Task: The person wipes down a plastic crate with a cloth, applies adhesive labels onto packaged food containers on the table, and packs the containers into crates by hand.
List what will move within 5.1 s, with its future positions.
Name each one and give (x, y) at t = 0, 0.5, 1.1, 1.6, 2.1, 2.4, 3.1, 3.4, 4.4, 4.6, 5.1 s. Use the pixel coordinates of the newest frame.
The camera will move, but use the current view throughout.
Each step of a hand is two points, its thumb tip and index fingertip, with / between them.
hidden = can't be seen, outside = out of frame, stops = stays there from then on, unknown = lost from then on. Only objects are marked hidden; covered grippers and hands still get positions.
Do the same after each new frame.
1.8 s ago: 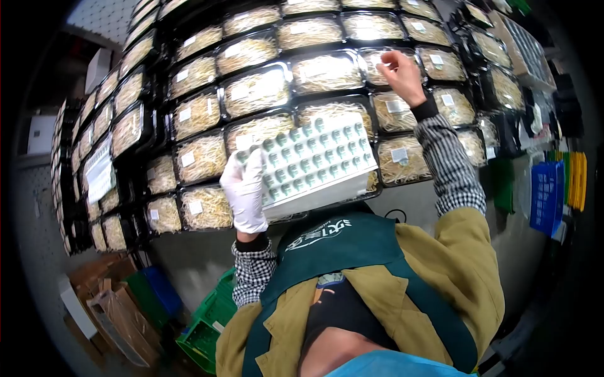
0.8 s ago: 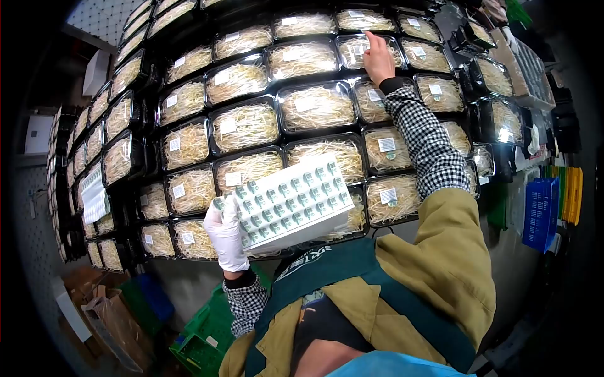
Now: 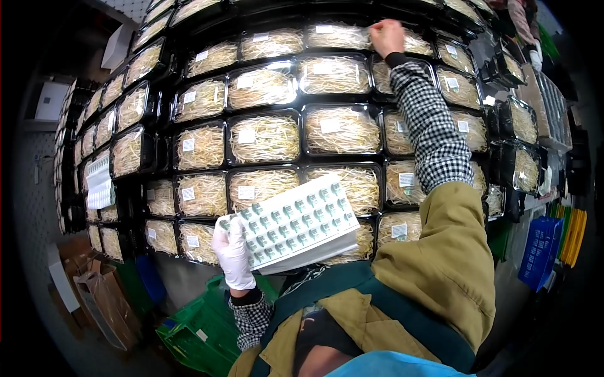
sheet of green stickers: (294, 224) (289, 224) (301, 262) (292, 272) (271, 291) (251, 298) (260, 320) (264, 337) (228, 297) (224, 300) (211, 306)
left hand: (236, 219)/(239, 218) (233, 225)/(234, 212) (243, 239)/(250, 231) (242, 263)/(241, 249) (222, 275)/(226, 258) (207, 284)/(209, 267) (236, 293)/(238, 285) (245, 329)/(247, 315) (197, 284)/(195, 276) (190, 288)/(189, 279) (186, 290)/(186, 284)
right hand: (372, 29)/(373, 29) (328, 36)/(332, 27) (265, 243)/(259, 240) (331, 75)/(329, 54) (333, 139)/(342, 121) (341, 176)/(348, 175) (239, 298)/(239, 292) (333, 269)/(336, 267) (258, 299)/(263, 296) (254, 301)/(259, 295) (233, 308)/(227, 304)

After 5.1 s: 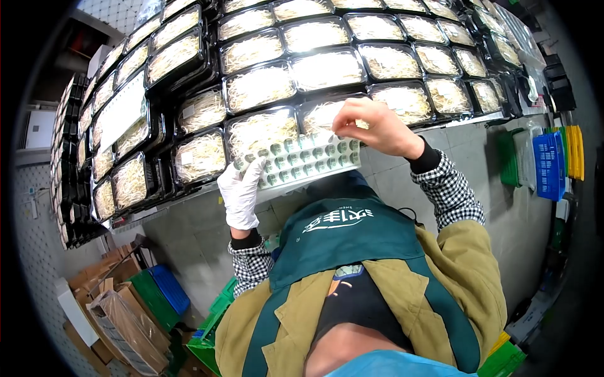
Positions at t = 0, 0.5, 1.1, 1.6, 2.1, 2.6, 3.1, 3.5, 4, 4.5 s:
sheet of green stickers: (304, 160) (264, 188) (254, 172) (252, 136) (250, 110) (257, 105) (250, 106) (246, 107) (242, 94) (229, 102)
left hand: (259, 161)/(257, 155) (219, 189)/(219, 186) (209, 178)/(208, 175) (206, 138)/(206, 134) (214, 102)/(220, 104) (209, 106)/(213, 109) (199, 116)/(204, 119) (194, 122)/(199, 124) (192, 112)/(195, 110) (186, 111)/(191, 112)
right hand: (344, 132)/(337, 126) (331, 123)/(330, 101) (317, 77)/(327, 59) (305, 37)/(313, 38) (249, 81)/(241, 72) (291, 3)/outside outside outside outside (197, 82)/(186, 78)

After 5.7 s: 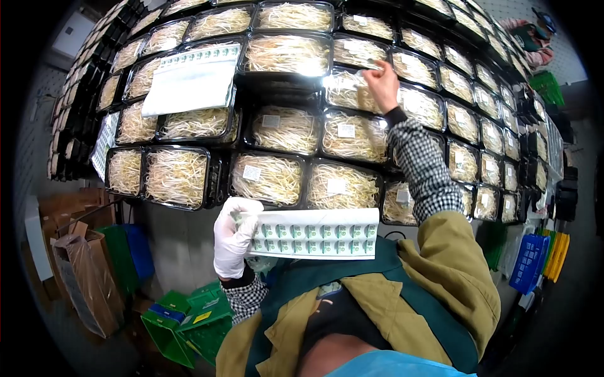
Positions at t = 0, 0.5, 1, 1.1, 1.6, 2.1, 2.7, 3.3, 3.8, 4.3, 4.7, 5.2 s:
sheet of green stickers: (313, 234) (298, 243) (312, 244) (313, 245) (312, 265) (269, 244) (273, 242) (250, 247) (124, 148) (142, 151) stops
left hand: (259, 218)/(254, 208) (244, 244)/(239, 232) (270, 247)/(273, 237) (273, 248)/(274, 237) (286, 273)/(285, 262) (233, 258)/(229, 243) (224, 260)/(223, 254) (200, 256)/(197, 253) (92, 200)/(93, 189) (144, 238)/(119, 243) (270, 199)/(262, 185) (345, 144)/(325, 147)
right hand: (367, 72)/(377, 62) (370, 99)/(382, 96) (358, 139)/(369, 136) (343, 151)/(346, 149) (338, 207)/(340, 203) (346, 198)/(355, 196) (301, 236)/(309, 226) (282, 140)/(291, 127) (278, 139)/(285, 134) (254, 188)/(263, 181) (319, 219)/(319, 212) (522, 193)/(522, 196)

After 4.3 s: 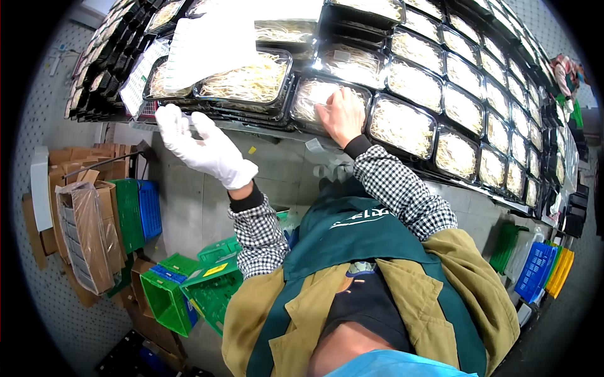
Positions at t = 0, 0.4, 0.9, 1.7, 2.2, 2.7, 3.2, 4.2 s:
black tray of bean sprouts: (402, 128) (402, 128) (402, 128) (431, 161) (271, 341) (275, 325) (278, 336) (316, 350)
black tray of bean sprouts: (414, 86) (414, 86) (414, 86) (443, 107) (242, 358) (255, 336) (259, 343) (299, 356)
black tray of bean sprouts: (531, 192) (531, 192) (530, 191) (556, 181) (367, 285) (257, 300) (258, 306) (258, 306)
black tray of bean sprouts: (534, 163) (534, 163) (534, 164) (559, 148) (311, 283) (235, 307) stops
black tray of bean sprouts: (461, 111) (461, 111) (461, 111) (461, 111) hidden hidden hidden (471, 129)
black tray of bean sprouts: (515, 178) (515, 178) (515, 178) (515, 178) hidden hidden hidden (537, 187)
black tray of bean sprouts: (517, 146) (517, 146) (517, 146) (517, 146) hidden hidden hidden (537, 147)
left hand: (197, 115)/(163, 113) (352, 103)/(346, 89) (411, 84)/(392, 83) (409, 95)/(396, 93) (250, 362)/(245, 362) (265, 344)/(265, 347) (281, 318)/(278, 315) (454, 128)/(440, 120)
right hand: (323, 105)/(333, 100) (395, 132)/(395, 126) (543, 181)/(543, 185) (569, 154)/(572, 150) (337, 249)/(325, 232) (228, 292)/(224, 287) (283, 301)/(274, 299) (550, 151)/(552, 147)

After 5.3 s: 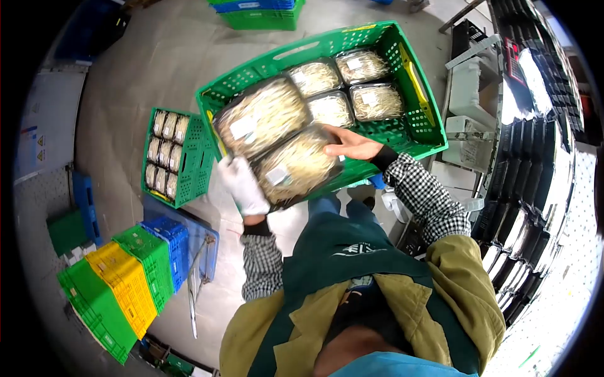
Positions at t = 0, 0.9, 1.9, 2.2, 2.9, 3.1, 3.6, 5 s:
black tray of bean sprouts: (297, 167) (283, 173) hidden hidden (281, 176) (281, 176) (281, 176) hidden
black tray of bean sprouts: (262, 117) (269, 140) (269, 140) (269, 140) (269, 140) hidden hidden hidden
black tray of bean sprouts: (514, 236) (514, 236) (514, 236) (506, 234) (430, 177) (293, 119) (270, 135) hidden
black tray of bean sprouts: hidden hidden (519, 240) (517, 236) (471, 135) (287, 70) (251, 101) hidden
black tray of bean sprouts: hidden hidden (439, 328) (442, 331) (463, 256) (415, 178) (353, 154) hidden
black tray of bean sprouts: hidden hidden (458, 328) (460, 330) (492, 223) (414, 129) (321, 116) hidden
left hand: (237, 158)/(230, 154) (287, 180)/(282, 171) (529, 230)/(528, 219) (527, 224)/(525, 214) (431, 135)/(425, 124) (257, 98)/(249, 96) (232, 123)/(221, 119) (520, 271)/(522, 262)
right hand: (326, 146)/(325, 122) (350, 138)/(351, 134) (445, 342)/(442, 341) (449, 345)/(446, 345) (511, 242)/(513, 234) (456, 142)/(455, 134) (360, 115)/(359, 117) (448, 360)/(445, 360)

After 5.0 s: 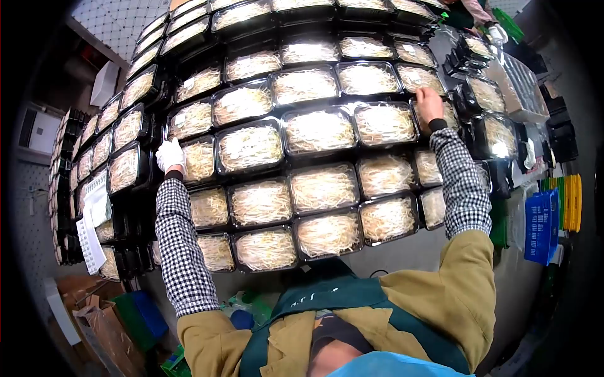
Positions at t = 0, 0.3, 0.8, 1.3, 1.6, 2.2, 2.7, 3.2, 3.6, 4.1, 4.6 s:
black tray of bean sprouts: (197, 160) (196, 164) (187, 198) (202, 346) (220, 369) outside outside outside hidden hidden hidden
black tray of bean sprouts: (190, 120) (190, 122) (177, 146) (165, 327) (185, 368) outside outside outside hidden hidden hidden
black tray of bean sprouts: (385, 123) (380, 125) (394, 121) (396, 106) (398, 98) (216, 312) (206, 364) (200, 362) stops
black tray of bean sprouts: (368, 79) (365, 80) hidden hidden hidden (166, 305) (195, 371) (191, 367) stops
black tray of bean sprouts: (249, 148) (249, 148) (249, 148) (249, 148) (249, 148) (249, 148) (249, 148) (249, 148) (249, 148) (257, 146) (205, 297)
black tray of bean sprouts: (243, 103) (243, 103) (243, 103) (243, 103) (243, 103) (243, 103) (243, 103) (243, 103) (243, 103) (241, 107) (157, 278)
black tray of bean sprouts: (319, 132) (319, 132) (319, 132) (319, 132) (319, 132) (319, 132) (319, 132) (319, 132) (319, 132) (322, 128) (288, 159)
black tray of bean sprouts: (305, 86) (305, 86) (305, 86) (305, 86) (305, 86) (305, 86) (305, 86) (305, 86) (305, 86) (303, 86) (223, 141)
left hand: (176, 137)/(169, 145) (171, 136)/(167, 144) (154, 151)/(149, 153) (165, 342)/(160, 344) outside outside outside (210, 369)/(199, 371) (171, 331)/(161, 329) (217, 122)/(213, 121) (160, 303)/(158, 304)
right hand: (419, 90)/(421, 91) (396, 89)/(404, 96) (400, 82)/(403, 86) (381, 70)/(388, 65) (406, 62)/(408, 56) (158, 326)/(159, 319) outside/(179, 371) (189, 358)/(183, 355) (328, 183)/(334, 172) (332, 89)/(340, 89) (234, 127)/(242, 111)

